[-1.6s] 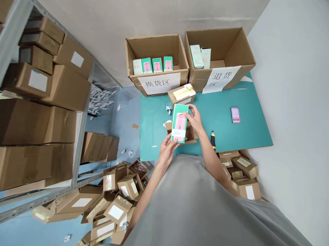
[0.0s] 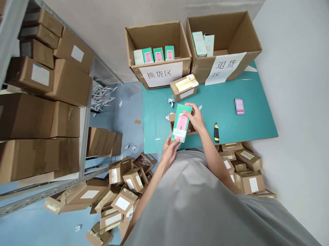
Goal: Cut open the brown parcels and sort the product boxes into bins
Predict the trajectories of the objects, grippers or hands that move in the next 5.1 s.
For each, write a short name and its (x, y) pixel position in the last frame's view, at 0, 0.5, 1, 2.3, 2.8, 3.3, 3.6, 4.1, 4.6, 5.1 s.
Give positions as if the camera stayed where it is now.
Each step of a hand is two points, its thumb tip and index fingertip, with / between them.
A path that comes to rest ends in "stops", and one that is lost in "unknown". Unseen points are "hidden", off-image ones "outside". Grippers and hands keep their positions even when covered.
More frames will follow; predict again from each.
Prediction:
green and pink product box: (181, 123) (189, 117) (192, 118) (193, 116) (185, 118) (186, 131) (196, 114) (185, 119) (194, 116) (197, 114)
left hand: (179, 138)/(175, 134) (189, 135)/(178, 129) (192, 134)/(184, 130) (186, 130)/(180, 130) (180, 125)/(182, 127) (179, 124)/(181, 124) (190, 129)/(184, 126) (184, 101)/(179, 91) (199, 111)/(190, 102) (195, 130)/(187, 126)
right hand: (183, 111)/(185, 106) (193, 107)/(194, 103) (195, 105)/(194, 101) (200, 102)/(196, 99) (189, 124)/(187, 119) (191, 141)/(186, 136) (206, 99)/(201, 98) (194, 121)/(185, 131) (202, 110)/(193, 120) (201, 101)/(199, 99)

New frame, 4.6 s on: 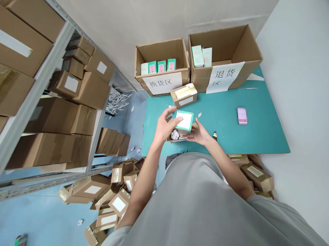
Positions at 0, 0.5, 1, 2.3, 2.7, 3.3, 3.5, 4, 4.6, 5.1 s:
green and pink product box: (184, 122) (186, 120) (174, 121) (228, 40) (217, 54) (222, 61) stops
open small cardboard box: (180, 135) (180, 135) (180, 135) (180, 135) (180, 135) (180, 135) (180, 135) (180, 135) (180, 135) (181, 125)
crumpled white paper: hidden hidden hidden (167, 118) (167, 118) (167, 118) (167, 118) (167, 118) (163, 125) (186, 133)
small brown cardboard scrap: (199, 130) (199, 130) (199, 130) (199, 130) (199, 130) (199, 130) (201, 128) (204, 125) (209, 119) hidden
left hand: (183, 117)/(177, 109) (181, 136)/(175, 132) (168, 132)/(173, 130) (225, 51)/(224, 47) (225, 58)/(225, 54) (162, 115)/(162, 115) (162, 127)/(164, 130) (167, 128)/(164, 125) (164, 124)/(163, 119) (177, 120)/(176, 115)
right hand: (194, 117)/(185, 126) (190, 108)/(190, 106) (184, 105)/(183, 102) (230, 45)/(231, 43) (222, 57)/(219, 59) (201, 102)/(201, 103) (194, 118)/(194, 125) (202, 128)/(204, 128) (208, 121)/(210, 124) (193, 129)/(192, 130)

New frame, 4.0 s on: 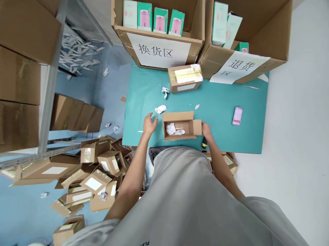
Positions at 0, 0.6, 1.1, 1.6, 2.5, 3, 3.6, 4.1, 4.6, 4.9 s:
open small cardboard box: (179, 126) (179, 126) (179, 128) (177, 127) (179, 126) (159, 131) (70, 183) (96, 189) (96, 189) hidden
crumpled white paper: (161, 109) (153, 113) (179, 128) (179, 128) (179, 128) (158, 139) (39, 227) hidden hidden hidden
small crumpled paper scrap: (166, 92) (166, 92) (166, 92) (166, 94) (173, 129) (151, 143) (34, 238) hidden hidden hidden
left hand: (157, 118)/(153, 113) (155, 115)/(154, 108) (175, 117)/(173, 109) (169, 96)/(168, 92) (155, 127)/(156, 125) (138, 148)/(144, 144) outside/(38, 245) (74, 225)/(77, 218) (145, 185)/(147, 178) (176, 197)/(176, 188)
right hand: (197, 123)/(198, 123) (207, 120)/(207, 123) (190, 128)/(188, 127) (195, 129)/(192, 128) (200, 126)/(196, 126) (171, 138)/(168, 133) (62, 205)/(58, 206) (106, 194)/(107, 194) (176, 195)/(175, 193) (189, 219)/(188, 216)

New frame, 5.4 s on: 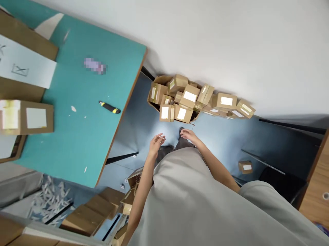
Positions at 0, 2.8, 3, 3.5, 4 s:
long taped brown parcel: (226, 101) (190, 128) (161, 122) (95, 132) (87, 129)
left hand: (164, 136)/(162, 135) (180, 123)/(176, 121) (143, 128)/(138, 124) (76, 114)/(64, 113) (198, 125)/(196, 126)
right hand: (181, 132)/(180, 132) (204, 127)/(205, 124) (173, 123)/(175, 118) (101, 130)/(105, 126) (207, 119)/(206, 119)

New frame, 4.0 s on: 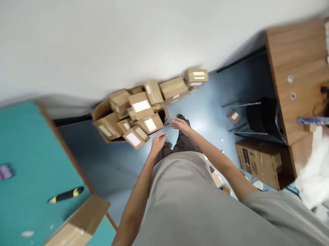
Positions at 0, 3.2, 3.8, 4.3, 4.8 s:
taped brown parcel with white label: (197, 77) (97, 241) (99, 238) stops
left hand: (168, 134)/(168, 134) outside (146, 165)/(149, 161) (183, 116)/(185, 115) (192, 92)/(190, 92)
right hand: (171, 120)/(171, 121) outside (167, 147)/(167, 145) (200, 106)/(199, 107) (204, 88)/(204, 89)

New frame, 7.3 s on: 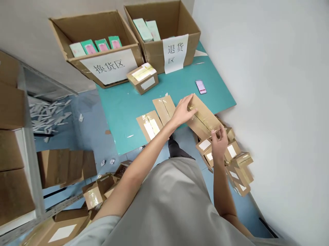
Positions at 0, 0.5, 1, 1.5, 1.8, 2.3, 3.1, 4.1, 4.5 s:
brown parcel with white labels and yellow tape: (143, 78) (143, 78) (143, 78) (143, 78) (143, 78) (143, 78) (132, 66) (147, 90) (142, 73)
long taped brown parcel: (166, 109) (166, 109) (166, 109) (149, 110) (144, 106) (141, 102) (128, 85) (140, 100) (142, 90)
taped brown parcel with white label: (151, 126) (151, 126) (149, 131) (130, 119) (123, 113) (121, 108) (109, 91) (116, 96) (117, 84)
taped brown parcel: (203, 120) (181, 104) (183, 107) (164, 99) (158, 97) (158, 94) (149, 82) (160, 94) (159, 82)
left hand: (196, 107)/(196, 94) (180, 83)/(177, 81) (148, 128)/(141, 132) (127, 119)/(125, 123) (120, 115)/(119, 118) (118, 96)/(109, 94) (110, 65)/(108, 62) (119, 104)/(118, 107) (126, 89)/(116, 85)
right hand: (213, 130)/(220, 123) (190, 109)/(194, 110) (183, 102)/(185, 100) (163, 96)/(166, 96) (157, 93)/(161, 94) (154, 80)/(162, 79) (143, 62)/(146, 63) (162, 91)/(164, 93) unknown

